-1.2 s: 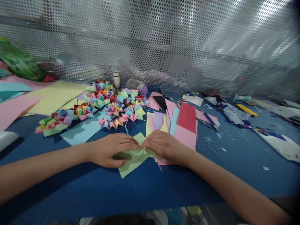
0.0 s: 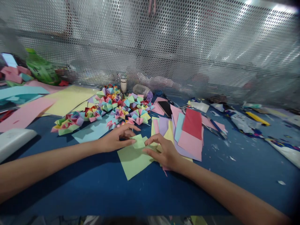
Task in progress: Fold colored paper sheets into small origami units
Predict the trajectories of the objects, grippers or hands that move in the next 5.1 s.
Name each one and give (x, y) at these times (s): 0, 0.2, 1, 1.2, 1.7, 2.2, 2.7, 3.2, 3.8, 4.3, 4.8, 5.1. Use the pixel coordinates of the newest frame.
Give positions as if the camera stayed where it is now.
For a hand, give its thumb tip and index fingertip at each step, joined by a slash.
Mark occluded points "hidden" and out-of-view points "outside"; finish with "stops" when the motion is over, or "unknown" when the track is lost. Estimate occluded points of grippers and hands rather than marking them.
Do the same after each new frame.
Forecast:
small green folded origami paper: (138, 142) (138, 140) (137, 144) (137, 144) (137, 144) (136, 148) (142, 142) (140, 148) (140, 148) (139, 147) (138, 153) (140, 150)
light green paper sheet: (135, 161) (135, 161) (135, 161) (135, 161) (135, 161) (135, 161) (144, 175) (147, 179) stops
left hand: (135, 141)/(139, 132) (136, 140)/(139, 130) (138, 145)/(136, 134) (138, 145)/(134, 134) (141, 147)/(140, 139) (139, 148)/(136, 145) (145, 142)/(143, 135) (145, 146)/(142, 142) (144, 148)/(142, 142) (144, 145)/(142, 143) (144, 152)/(139, 145) (143, 150)/(145, 140)
right hand: (146, 149)/(148, 144) (146, 149)/(147, 145) (144, 149)/(143, 146) (144, 151)/(144, 146) (143, 152)/(142, 145) (145, 151)/(143, 149) (144, 156)/(148, 154) (149, 148)/(146, 144) (147, 151)/(146, 149) (148, 148)/(147, 141) (145, 152)/(144, 151) (147, 148)/(146, 148)

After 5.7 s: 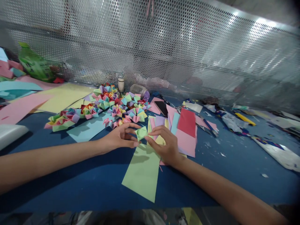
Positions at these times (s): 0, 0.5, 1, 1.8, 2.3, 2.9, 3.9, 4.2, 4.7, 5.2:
small green folded origami paper: (142, 133) (137, 137) (141, 132) (140, 138) (140, 139) (139, 140) (139, 141) (141, 137) (140, 142) (139, 144)
left hand: (138, 145)/(140, 129) (140, 144)/(140, 134) (139, 144)/(139, 123) (139, 147)/(141, 137) (138, 149)/(140, 138) (137, 150)/(137, 141) (139, 151)/(140, 141) (138, 147)/(138, 133) (137, 144)/(133, 136) (137, 145)/(133, 140)
right hand: (147, 137)/(149, 136) (148, 137)/(146, 133) (152, 136)/(147, 135) (149, 142)/(146, 140) (148, 144)/(146, 140) (147, 145)/(143, 143) (147, 146)/(145, 145) (150, 142)/(148, 141) (148, 144)/(145, 141) (147, 145)/(145, 143)

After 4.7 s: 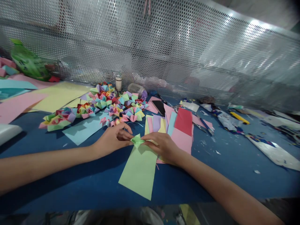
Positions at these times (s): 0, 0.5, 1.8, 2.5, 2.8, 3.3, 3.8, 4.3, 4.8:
left hand: (134, 143)/(130, 135) (133, 143)/(130, 138) (134, 143)/(132, 140) (133, 142)/(136, 144) (131, 142)/(136, 145) (130, 146)/(133, 144) (132, 146)/(138, 138) (132, 147)/(140, 139) (133, 152)/(144, 139)
right hand: (145, 142)/(142, 140) (143, 144)/(142, 141) (141, 147)/(140, 144) (142, 146)/(141, 143) (144, 146)/(141, 145) (140, 150)/(138, 149) stops

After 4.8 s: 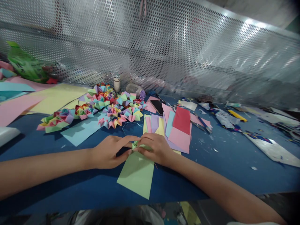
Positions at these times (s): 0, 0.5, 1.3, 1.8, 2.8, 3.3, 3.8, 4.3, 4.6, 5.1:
small green folded origami paper: (135, 145) (137, 140) (135, 143) (134, 144) (136, 142) (136, 143) (135, 142) (136, 142) (136, 141) (137, 138)
left hand: (131, 151)/(142, 138) (131, 144)/(138, 133) (131, 146)/(137, 139) (131, 149)/(137, 137) (130, 147)/(130, 144) (131, 149)/(131, 146) (129, 146)/(128, 148) (131, 146)/(130, 147) (129, 145)/(129, 148) (133, 143)/(130, 141)
right hand: (136, 150)/(138, 148) (140, 146)/(140, 134) (139, 146)/(140, 140) (140, 144)/(136, 143) (137, 149)/(137, 147) (137, 149)/(135, 145) (138, 151)/(135, 144) (139, 145)/(137, 140) (139, 144)/(138, 138) (140, 139)/(142, 139)

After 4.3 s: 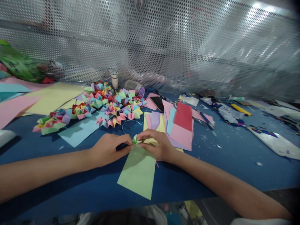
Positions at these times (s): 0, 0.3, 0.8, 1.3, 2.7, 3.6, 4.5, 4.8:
left hand: (130, 146)/(130, 146) (128, 145)/(129, 147) (132, 143)/(130, 140) (133, 140)/(127, 136) (132, 143)/(129, 141) (133, 145)/(130, 141) (133, 144)/(132, 139) (135, 148)/(136, 142)
right hand: (139, 145)/(137, 139) (139, 144)/(137, 137) (140, 138)/(142, 138) (140, 143)/(141, 142) (138, 146)/(137, 141) (138, 146)/(136, 136) (138, 146)/(136, 134) (141, 145)/(136, 137)

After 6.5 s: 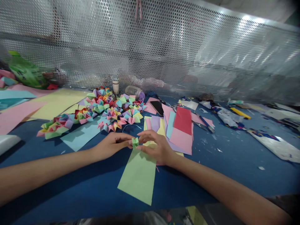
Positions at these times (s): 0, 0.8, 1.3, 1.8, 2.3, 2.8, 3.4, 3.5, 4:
left hand: (134, 142)/(137, 143) (135, 145)/(137, 140) (135, 146)/(136, 140) (135, 150)/(138, 143) (135, 149)/(137, 142) (136, 148)/(137, 142) (134, 146)/(136, 142) (134, 146)/(136, 140) (135, 143)/(132, 143)
right hand: (138, 149)/(138, 135) (142, 143)/(141, 134) unknown

